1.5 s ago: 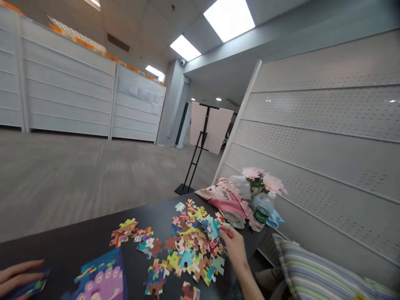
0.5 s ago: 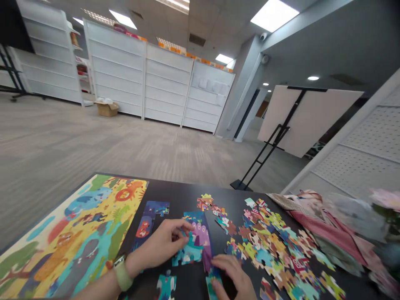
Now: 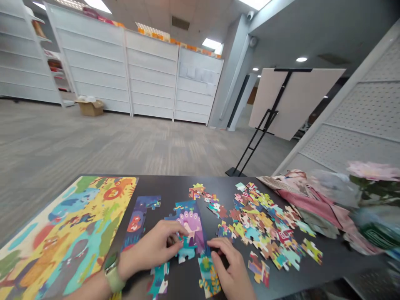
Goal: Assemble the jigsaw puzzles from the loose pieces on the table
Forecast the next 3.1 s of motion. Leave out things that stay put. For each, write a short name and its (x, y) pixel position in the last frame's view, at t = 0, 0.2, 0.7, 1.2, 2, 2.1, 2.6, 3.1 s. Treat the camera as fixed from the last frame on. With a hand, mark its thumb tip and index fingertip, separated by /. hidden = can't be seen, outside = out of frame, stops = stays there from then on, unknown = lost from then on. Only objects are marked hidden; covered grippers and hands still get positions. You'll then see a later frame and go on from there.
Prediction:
turquoise puzzle piece: (186, 249) (193, 257) (193, 263) (189, 262) stops
teal puzzle segment with white patch: (159, 280) (159, 280) (159, 280) (159, 280) (159, 277) (159, 278) (172, 265) (171, 264)
left hand: (182, 245)/(189, 239) (184, 254)/(195, 244) (187, 276)/(193, 266) (179, 260)/(192, 263) (152, 295)/(164, 264) outside/(165, 271) (168, 279)/(178, 261) (166, 280)/(178, 264)
right hand: (213, 251)/(206, 247) (213, 252)/(206, 248) (213, 257)/(206, 251) (205, 280)/(192, 265) (221, 248)/(214, 245) (221, 250)/(214, 247) (223, 253)/(215, 250) (221, 252)/(214, 251)

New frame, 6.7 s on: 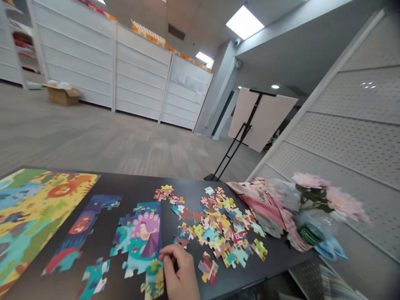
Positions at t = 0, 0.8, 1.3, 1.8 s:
brown puzzle piece: (186, 214) (188, 213) (190, 213) (176, 229)
right hand: (165, 257)/(159, 256) (187, 216)/(185, 214) (190, 221)/(193, 212) (181, 227)/(182, 215)

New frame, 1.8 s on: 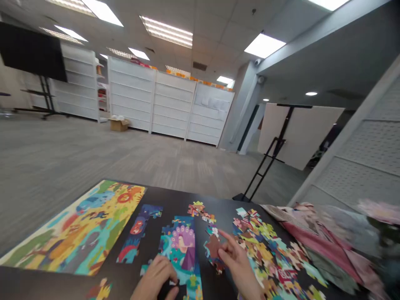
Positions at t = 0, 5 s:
brown puzzle piece: (214, 246) (121, 246)
left hand: (173, 283)/(174, 286) (116, 256)/(113, 234)

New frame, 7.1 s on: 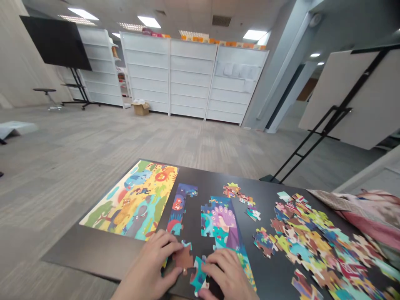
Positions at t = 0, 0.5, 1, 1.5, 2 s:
teal puzzle segment with white patch: (199, 275) (201, 277) (203, 276) (199, 263) (197, 261)
left hand: (179, 266)/(186, 252) (176, 271)/(188, 250) (171, 265)/(189, 260) (176, 272)/(189, 261) (175, 273)/(187, 267)
right hand: (202, 284)/(201, 271) (210, 285)/(205, 278) (214, 286)/(207, 281) (208, 275)/(199, 272) (203, 271)/(197, 271)

